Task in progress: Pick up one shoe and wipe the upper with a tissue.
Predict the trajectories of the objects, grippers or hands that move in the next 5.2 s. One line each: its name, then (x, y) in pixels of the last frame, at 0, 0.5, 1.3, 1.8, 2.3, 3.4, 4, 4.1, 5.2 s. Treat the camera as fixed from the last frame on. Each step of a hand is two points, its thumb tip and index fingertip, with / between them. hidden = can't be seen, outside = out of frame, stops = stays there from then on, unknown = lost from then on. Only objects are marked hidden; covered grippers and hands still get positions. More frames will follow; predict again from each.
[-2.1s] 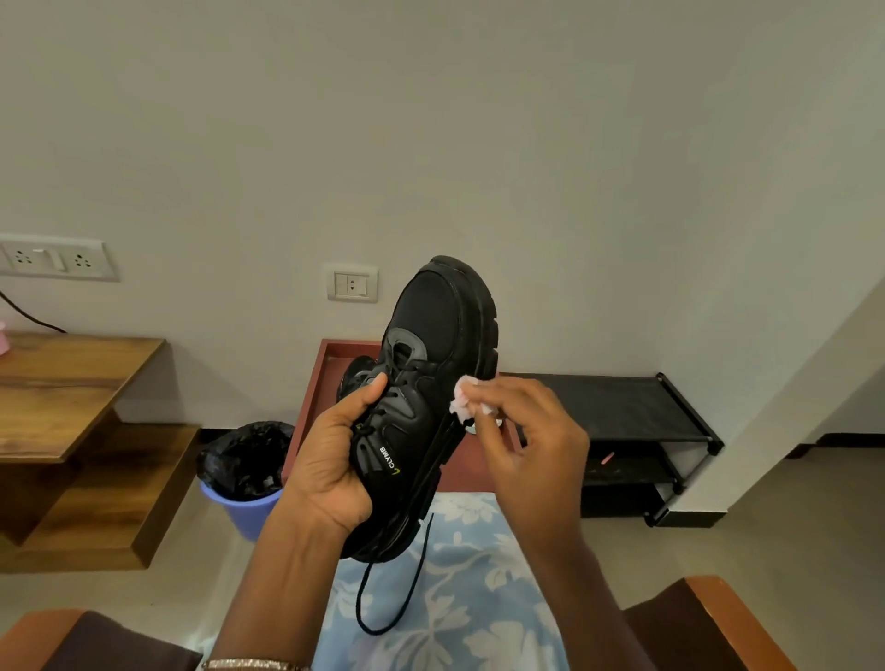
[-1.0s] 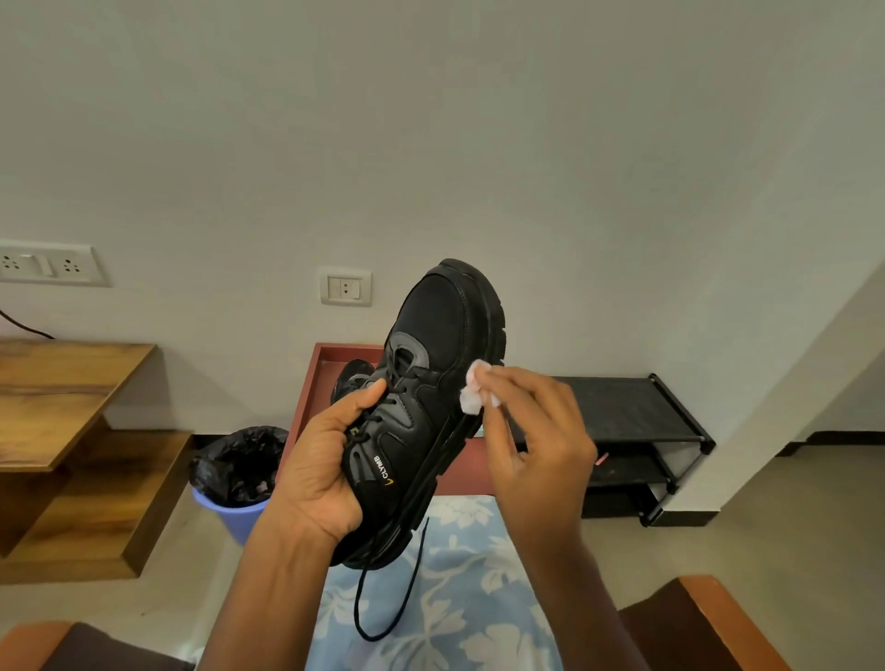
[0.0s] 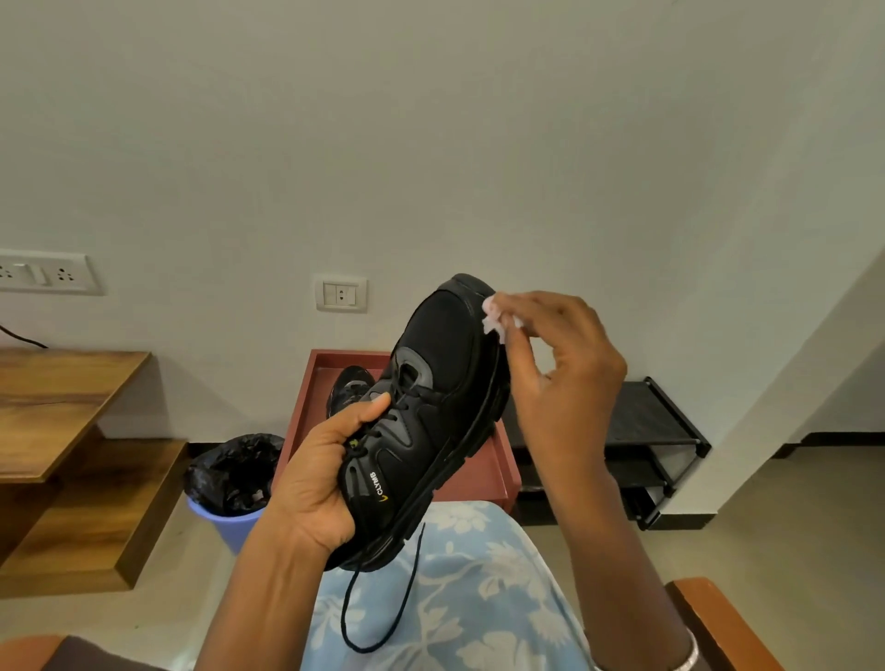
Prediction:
black sneaker: (418, 422) (419, 425) (412, 420) (399, 421) (381, 412) (362, 401) (353, 399) (352, 399) (373, 417)
crumpled white tissue: (495, 317) (505, 330) (510, 336) (504, 327) (516, 339) (530, 352) (534, 353) (527, 353) (542, 377)
left hand: (393, 404)/(414, 396) (401, 411)/(424, 407) (394, 412)/(418, 409) (404, 414)/(425, 410) (407, 411)/(416, 406) (393, 402)/(393, 394) (401, 403)/(396, 382) (405, 403)/(397, 387) (446, 423)/(433, 406)
right hand: (516, 324)/(510, 305) (522, 335)/(516, 316) (529, 342)/(528, 324) (525, 332)/(524, 316) (534, 340)/(534, 326) (540, 350)/(540, 329) (545, 344)/(538, 337) (542, 345)/(535, 333) (560, 362)/(544, 348)

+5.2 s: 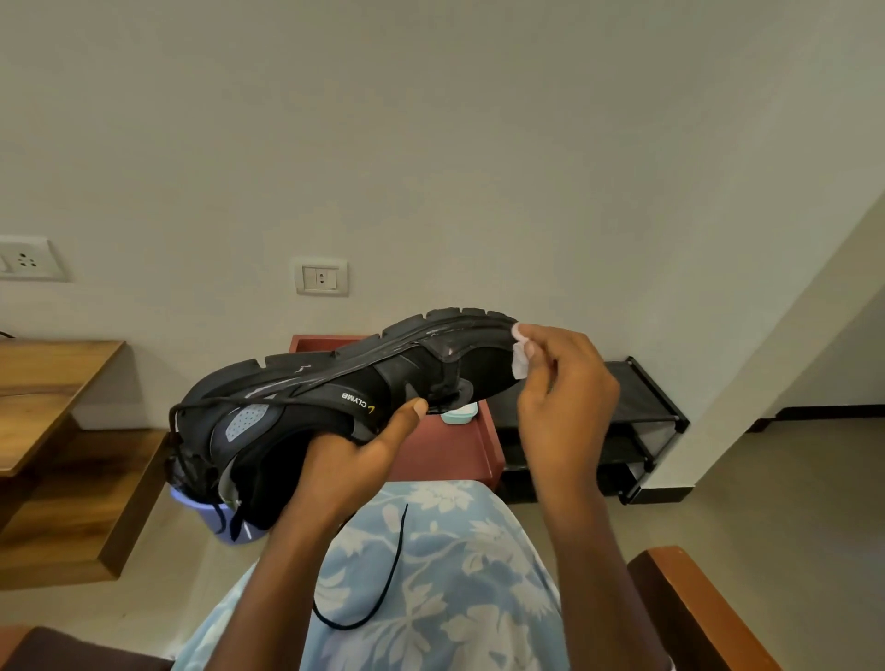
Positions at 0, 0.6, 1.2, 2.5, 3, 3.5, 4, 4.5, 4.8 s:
black sneaker: (348, 397) (350, 404) (356, 407) stops
crumpled white tissue: (520, 354) (519, 364) (502, 368) (452, 372) (487, 381) (528, 375) (519, 367) (465, 375) (535, 379)
left hand: (423, 402)/(410, 385) (425, 409)/(409, 383) (436, 418)/(424, 393) (449, 421)/(419, 381) (439, 425)/(418, 388) stops
right hand: (537, 339)/(521, 325) (536, 353)/(518, 336) (523, 362)/(500, 339) (470, 365)/(464, 350) (497, 372)/(480, 364) (541, 366)/(531, 348) (525, 363)/(520, 350) (479, 368)/(460, 348) (540, 375)/(533, 357)

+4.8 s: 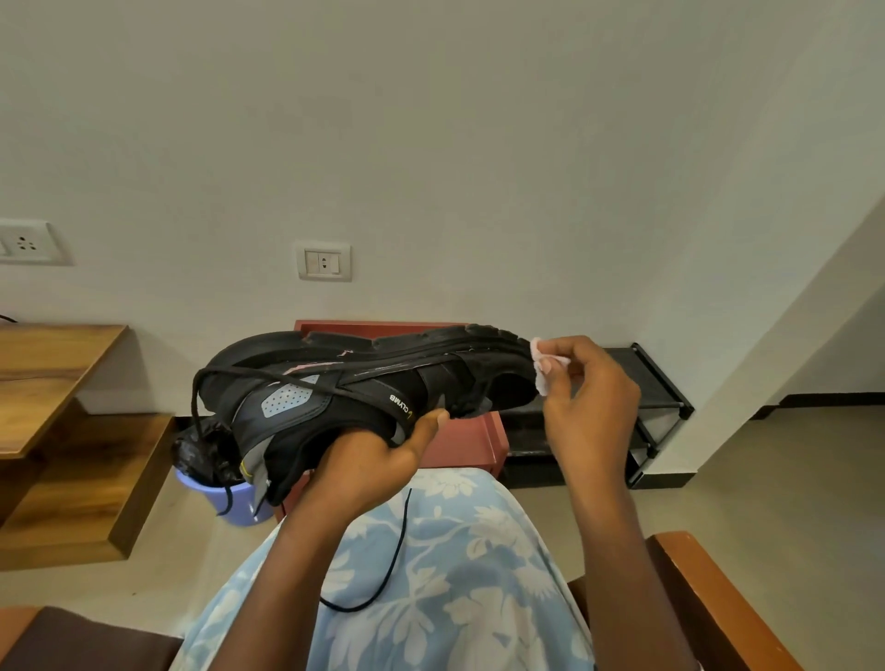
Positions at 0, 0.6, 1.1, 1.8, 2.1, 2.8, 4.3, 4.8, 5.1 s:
crumpled white tissue: (542, 364) (512, 365) (460, 369) (463, 381) (432, 405) (444, 379) (439, 392) (449, 401) (462, 398)
left hand: (439, 409)/(424, 381) (440, 413)/(421, 387) (448, 424)/(439, 394) (450, 402)/(449, 377) (403, 355)/(454, 384) (373, 358)/(417, 427) (441, 418)/(457, 421) (443, 414)/(460, 413) (444, 415)/(457, 404)
right hand: (547, 360)/(540, 341) (538, 370)/(513, 347) (486, 371)/(454, 355) (486, 366)/(466, 353) (445, 386)/(429, 368) (453, 371)/(450, 354) (447, 384)/(417, 371) (451, 392)/(413, 367) (471, 383)/(437, 365)

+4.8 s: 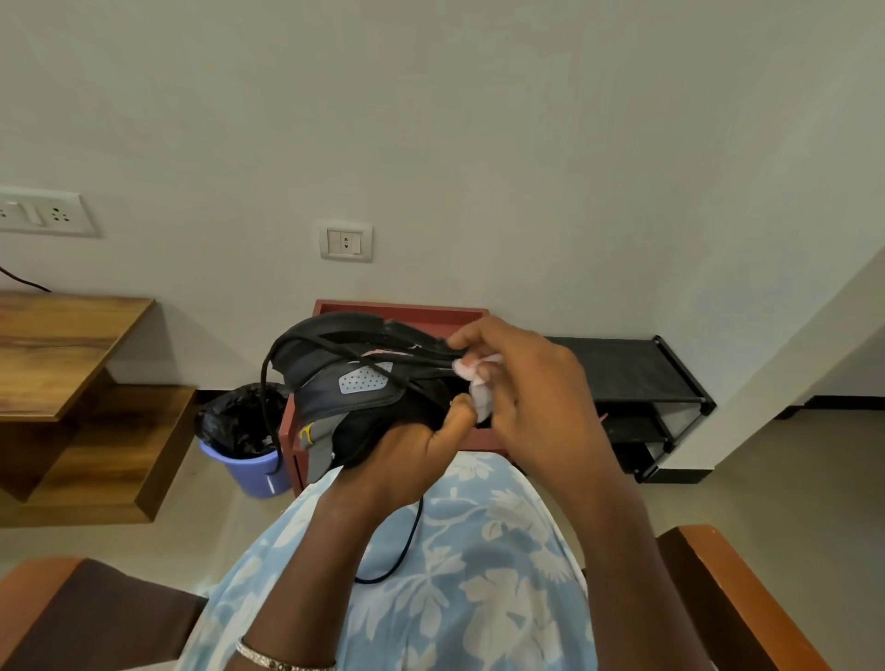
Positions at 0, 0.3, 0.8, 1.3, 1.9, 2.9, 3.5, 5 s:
black sneaker: (389, 383) (388, 385) (393, 389) (397, 389) (411, 393) (397, 391) (397, 389) (397, 382)
crumpled white tissue: (476, 383) (488, 380) (465, 383) (442, 381) (456, 369) (440, 344) (440, 352) (489, 344)
left hand: (468, 396)/(485, 396) (470, 397)/(483, 386) (474, 400)/(483, 393) (476, 403)/(477, 390) (507, 404)/(491, 346) (483, 400)/(477, 365) (479, 394)/(476, 370) (486, 399)/(492, 377)
right hand: (478, 374)/(441, 347) (498, 366)/(465, 347) (478, 385)/(442, 332) (449, 367)/(423, 347) (463, 359)/(453, 346) (446, 342)/(443, 331) (450, 351)/(435, 339) (495, 350)/(496, 323)

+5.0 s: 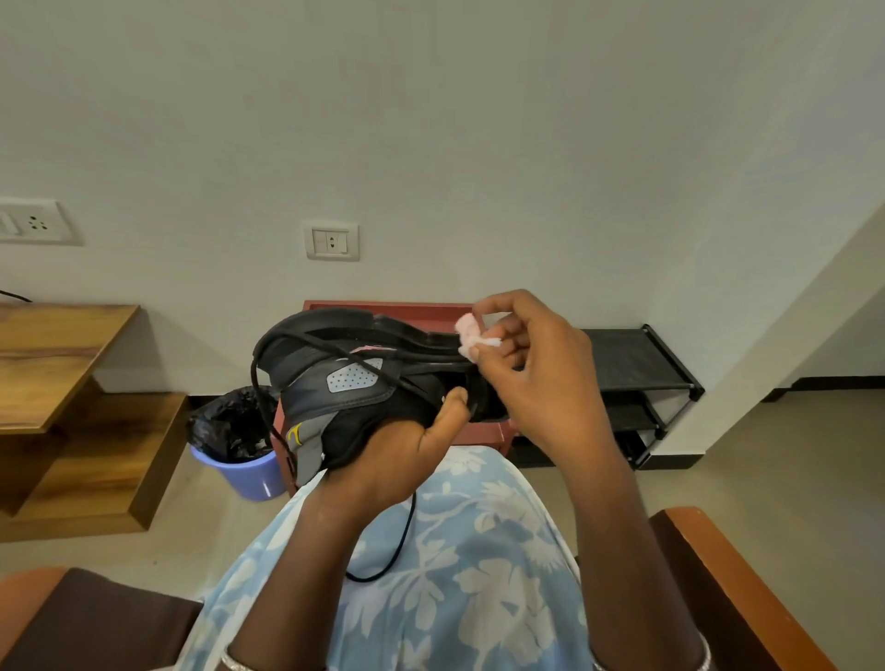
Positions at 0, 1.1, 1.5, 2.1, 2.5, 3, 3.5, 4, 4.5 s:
black sneaker: (382, 378) (385, 378) (386, 378) (386, 380) (386, 375) (383, 376) (379, 378) (374, 373) (362, 369)
crumpled white tissue: (473, 336) (446, 341) (441, 350) (428, 354) (503, 358) (503, 360) (475, 357) (473, 353) (462, 329)
left hand: (470, 390)/(477, 369) (475, 397)/(473, 361) (469, 395)/(469, 356) (471, 402)/(468, 360) (461, 393)/(464, 372) (464, 390)/(467, 378) (486, 410)/(475, 371) (430, 341)/(460, 337) (417, 344)/(432, 327)
right hand: (478, 342)/(479, 315) (460, 343)/(444, 333) (454, 349)/(438, 344) (444, 354)/(429, 349) (518, 368)/(500, 359) (516, 363)/(500, 355) (481, 360)/(470, 351) (461, 361)/(462, 354) (464, 325)/(457, 324)

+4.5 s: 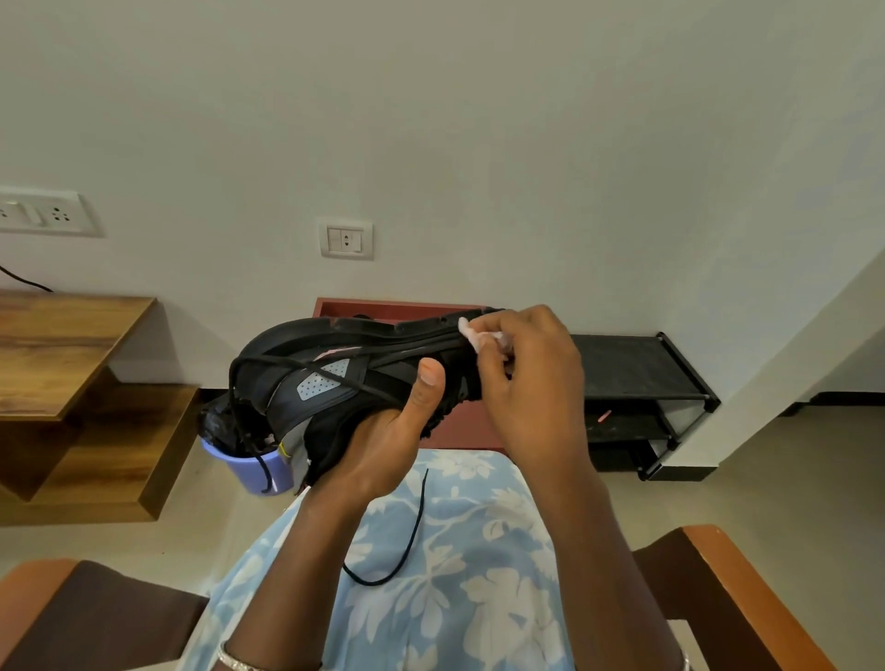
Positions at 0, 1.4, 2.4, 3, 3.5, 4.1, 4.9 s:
crumpled white tissue: (477, 335) (420, 344) (428, 382) (451, 352) (476, 334) (429, 348) (471, 323)
left hand: (434, 351)/(448, 332) (450, 364)/(456, 332) (390, 338)/(467, 356) (375, 330)/(459, 336) (382, 329)/(447, 327) (405, 338)/(459, 347) (393, 341)/(451, 393)
right hand: (480, 331)/(473, 329) (431, 341)/(411, 330) (412, 387)/(397, 370) (460, 359)/(445, 344) (480, 341)/(462, 331) (434, 352)/(411, 345) (486, 339)/(462, 323)

